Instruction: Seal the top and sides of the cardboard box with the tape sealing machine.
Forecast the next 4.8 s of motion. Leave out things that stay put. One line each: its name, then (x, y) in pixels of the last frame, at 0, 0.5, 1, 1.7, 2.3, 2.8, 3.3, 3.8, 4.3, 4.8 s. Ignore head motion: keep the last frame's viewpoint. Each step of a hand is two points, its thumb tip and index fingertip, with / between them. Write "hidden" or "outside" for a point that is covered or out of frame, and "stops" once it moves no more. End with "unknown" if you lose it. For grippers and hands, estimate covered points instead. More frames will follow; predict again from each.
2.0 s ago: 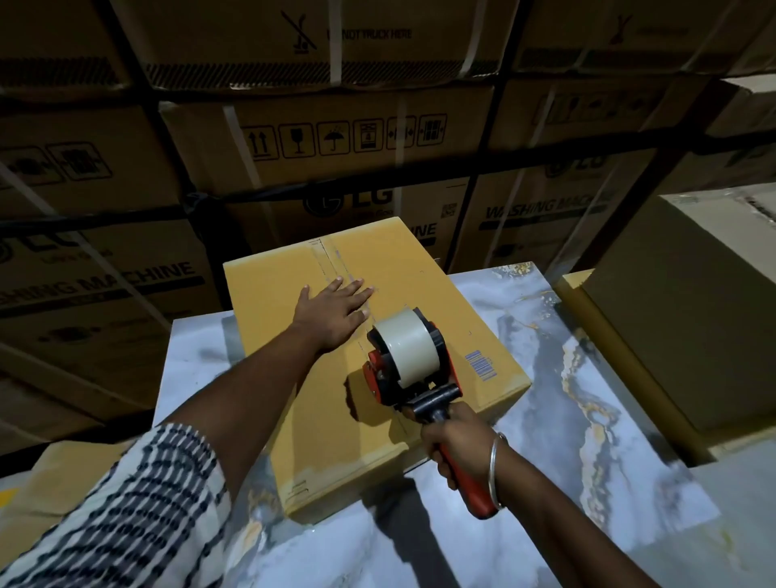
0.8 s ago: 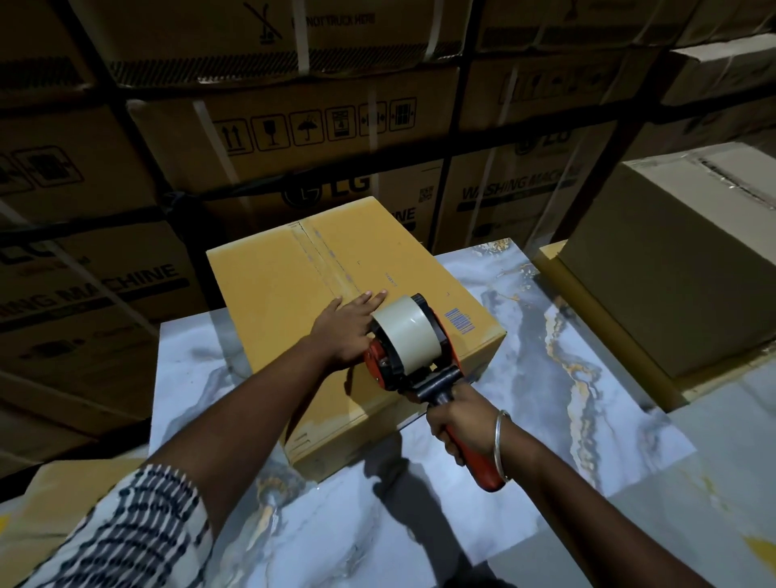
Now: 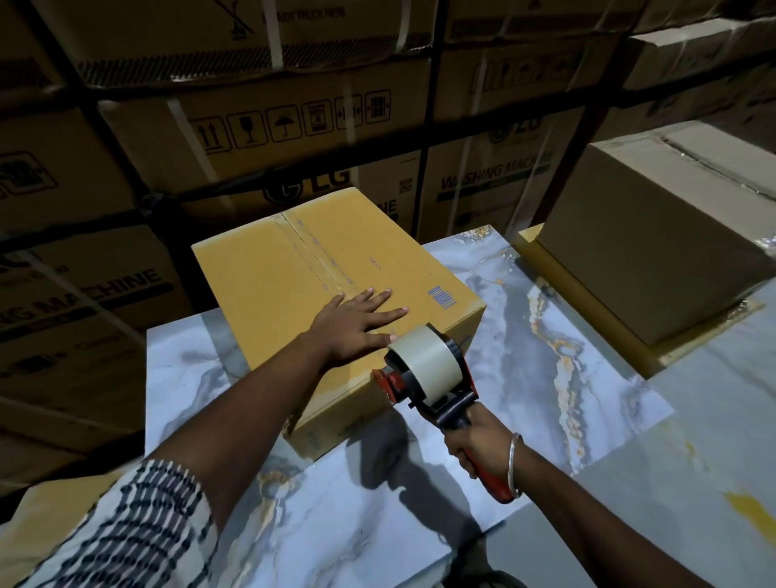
yellow cardboard box: (330, 303) (332, 304) (333, 303) (338, 302) (337, 302) (336, 301) (338, 302) (337, 304) (335, 305) (375, 310)
red handheld tape dispenser: (434, 384) (456, 423) (460, 420) (447, 410) (444, 405) (447, 403) (497, 386) (511, 374) (521, 369) (506, 339)
left hand: (396, 335)/(404, 306) (406, 344)/(430, 333) (418, 371)/(419, 369) (406, 371)/(417, 373) (410, 373)/(415, 372) (402, 372)/(414, 374) (411, 369)/(411, 370) (415, 367)/(444, 336) (419, 367)/(417, 306) (396, 408)/(432, 352)
right hand: (452, 449)/(455, 436) (475, 491)/(479, 476) (473, 491)/(483, 480) (463, 474)/(470, 463) (464, 471)/(470, 461) (467, 465)/(471, 453) (496, 449)/(498, 442) (505, 440)/(506, 434) (513, 439)/(512, 429) (503, 412)/(499, 401)

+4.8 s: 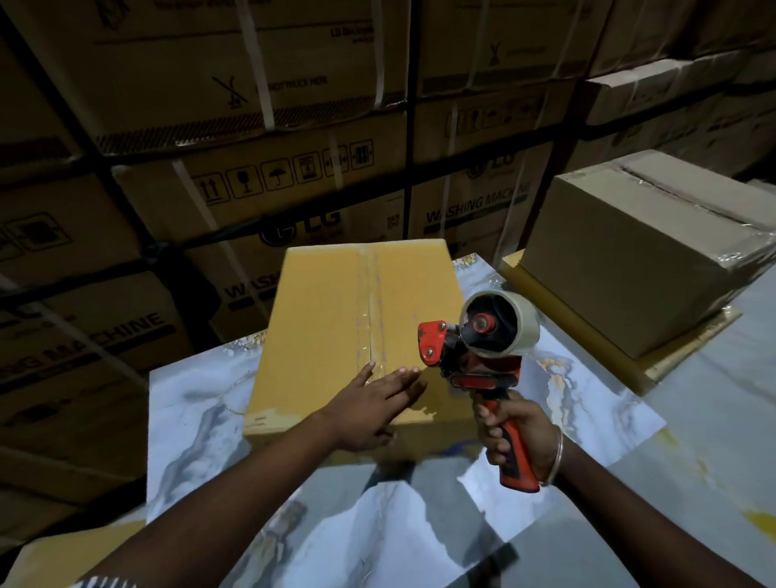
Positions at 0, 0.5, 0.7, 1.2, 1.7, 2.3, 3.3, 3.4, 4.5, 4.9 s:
yellow cardboard box: (367, 339) (376, 357) (383, 356) (399, 348) (412, 337) stops
red handheld tape dispenser: (485, 358) (439, 354) (414, 349) (395, 355) (376, 368) (346, 361) (316, 367) (311, 367) (288, 365) (283, 365)
left hand: (390, 433)/(421, 376) (370, 475)/(358, 405) (374, 448)/(331, 409) (388, 427)/(325, 438) (371, 437)/(330, 423) (286, 374)/(297, 384) (252, 381)/(250, 380) (252, 373)/(243, 371) (230, 357)/(235, 363) (233, 359)/(231, 365)
right hand: (486, 427)/(484, 418) (446, 423)/(445, 415) (427, 414)/(426, 407) (426, 411)/(419, 404) (415, 423)/(409, 414) (389, 413)/(383, 405) (347, 421)/(349, 413) (341, 421)/(340, 423) (314, 419)/(318, 410) (311, 421)/(320, 412)

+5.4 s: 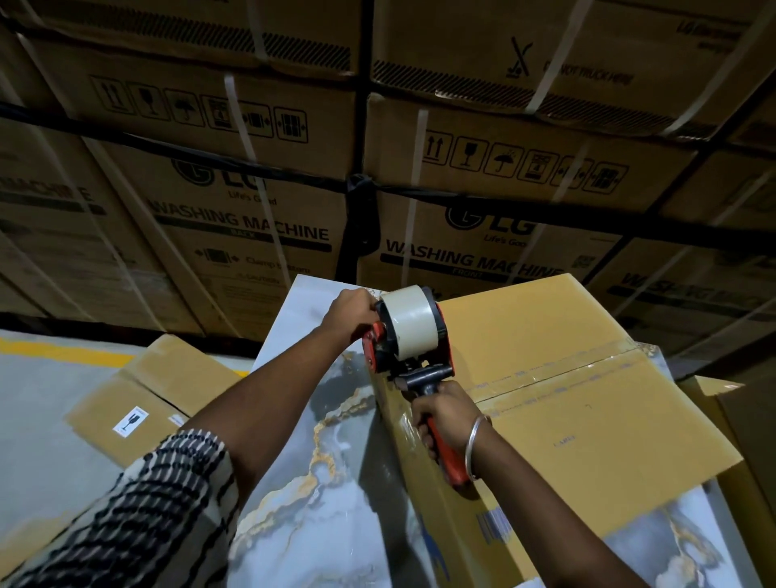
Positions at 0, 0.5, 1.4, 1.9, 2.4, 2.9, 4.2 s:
yellow cardboard box: (533, 406) (533, 406) (533, 388) (538, 385) (532, 382) (533, 374) (538, 362)
red handheld tape dispenser: (413, 352) (437, 418) (453, 385) (487, 445) (485, 431) (492, 450) (524, 505)
left hand: (372, 313)/(369, 323) (391, 309)/(383, 307) (411, 312)/(401, 288) (414, 303)/(403, 281) (441, 361)/(450, 343) (439, 341)/(454, 326) (466, 409)/(479, 377)
right hand: (416, 423)/(426, 425) (445, 504)/(452, 492) (456, 460)/(469, 456) (498, 541)/(514, 523) (491, 523)/(499, 507) (510, 549)/(520, 533) outside

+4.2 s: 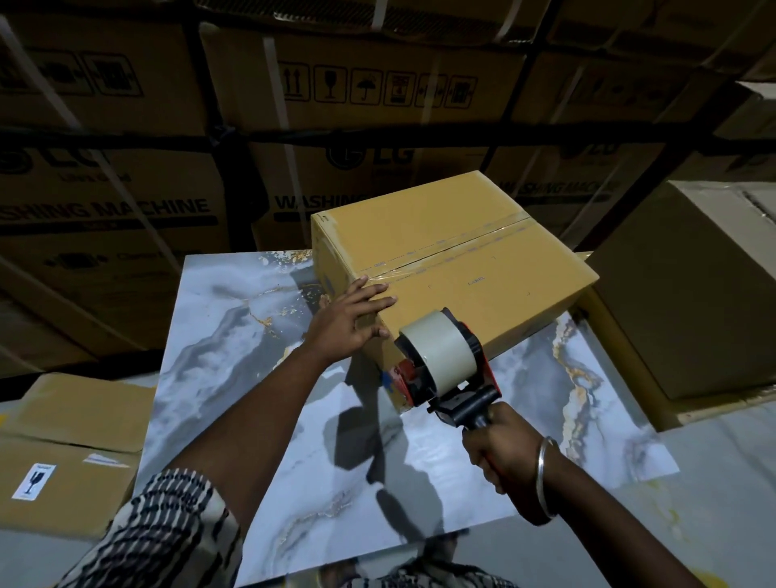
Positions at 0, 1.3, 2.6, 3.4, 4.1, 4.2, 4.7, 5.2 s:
yellow cardboard box: (443, 273) (458, 278) (457, 275) (446, 273) (425, 310) (422, 317) (425, 324) (426, 325)
red handheld tape dispenser: (447, 378) (471, 439) (495, 445) (530, 420) (505, 350) (484, 334) (432, 306) (429, 311)
left hand: (387, 325)/(392, 295) (410, 367)/(438, 360) (439, 380)/(433, 381) (443, 380)/(474, 342) (397, 416)/(425, 362) (366, 422)/(407, 373) (280, 391)/(281, 366) (276, 388)/(272, 367)
right hand: (474, 461)/(487, 443) (488, 510)/(496, 502) (511, 514)/(522, 502) (530, 492)/(536, 480) (494, 416)/(501, 415) (474, 399)/(486, 403) (423, 371)/(427, 364) (424, 378)/(428, 369)

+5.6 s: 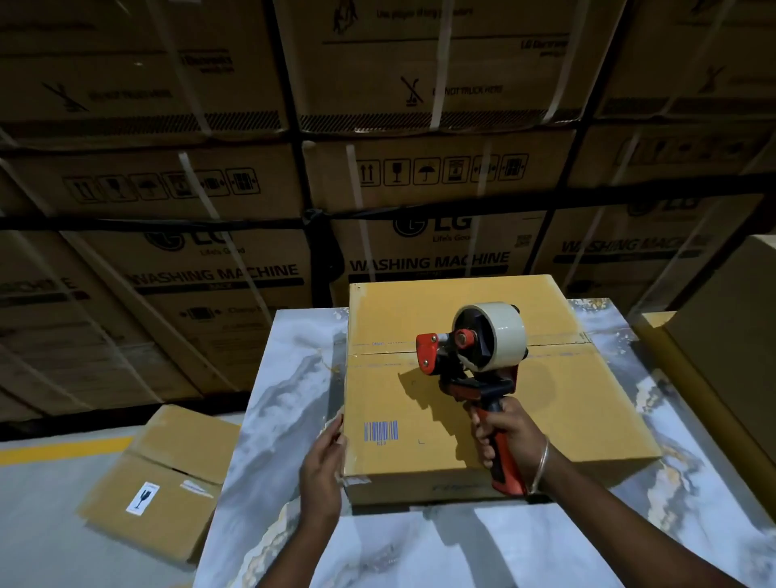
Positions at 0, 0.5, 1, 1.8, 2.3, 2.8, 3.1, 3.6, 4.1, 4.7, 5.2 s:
yellow cardboard box: (483, 378) (456, 381) (456, 381) (456, 381) (456, 381) (456, 381) (456, 381) (456, 381) (456, 381) (456, 381) (448, 371)
red handheld tape dispenser: (479, 366) (516, 357) (573, 344) (599, 326) (614, 316) (620, 302) (617, 298) (612, 298) (608, 298) (642, 338) (630, 329)
left hand: (352, 428)/(343, 418) (450, 331)/(461, 362) (512, 343)/(517, 345) (522, 318)/(528, 319) (554, 282)/(554, 282) (555, 264)/(549, 265) (551, 264)/(545, 266) (540, 271)/(535, 280) (547, 266)/(535, 283) (555, 274)/(551, 271) (565, 298)/(559, 292)
right hand: (477, 437)/(478, 426) (533, 425)/(534, 413) (586, 408)/(588, 398) (601, 386)/(604, 380) (608, 365)/(609, 364) (609, 347)/(612, 351) (606, 343)/(609, 346) (601, 342)/(608, 347) (596, 347)/(609, 345) (640, 394)/(650, 392) (632, 385)/(636, 379)

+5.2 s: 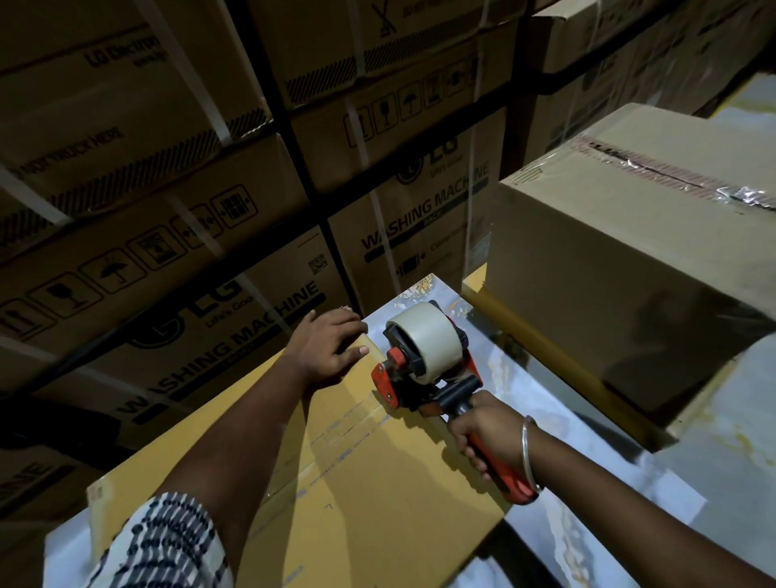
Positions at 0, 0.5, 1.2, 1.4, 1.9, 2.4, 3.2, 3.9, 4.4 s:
yellow cardboard box: (301, 479) (295, 477) (281, 478) (261, 482) (256, 482) (251, 486) (236, 496) (234, 502) (227, 507)
red handheld tape dispenser: (430, 370) (466, 395) (454, 399) (427, 383) (478, 418) (457, 403) (476, 425) (495, 447) (500, 451)
left hand: (365, 344)/(364, 325) (353, 339)/(353, 323) (395, 383)/(390, 375) (371, 369)/(368, 358) (367, 369)/(375, 355) (400, 393)/(401, 387) (418, 405)/(421, 402) (441, 409)/(439, 413) (444, 420)/(439, 426)
right hand: (458, 444)/(459, 435) (510, 479)/(521, 475) (499, 481)/(503, 483) (470, 450)/(481, 448) (537, 504)/(523, 489) (511, 474)/(521, 468) (526, 497)/(501, 491) (538, 529)/(548, 518) (544, 530)/(566, 523)

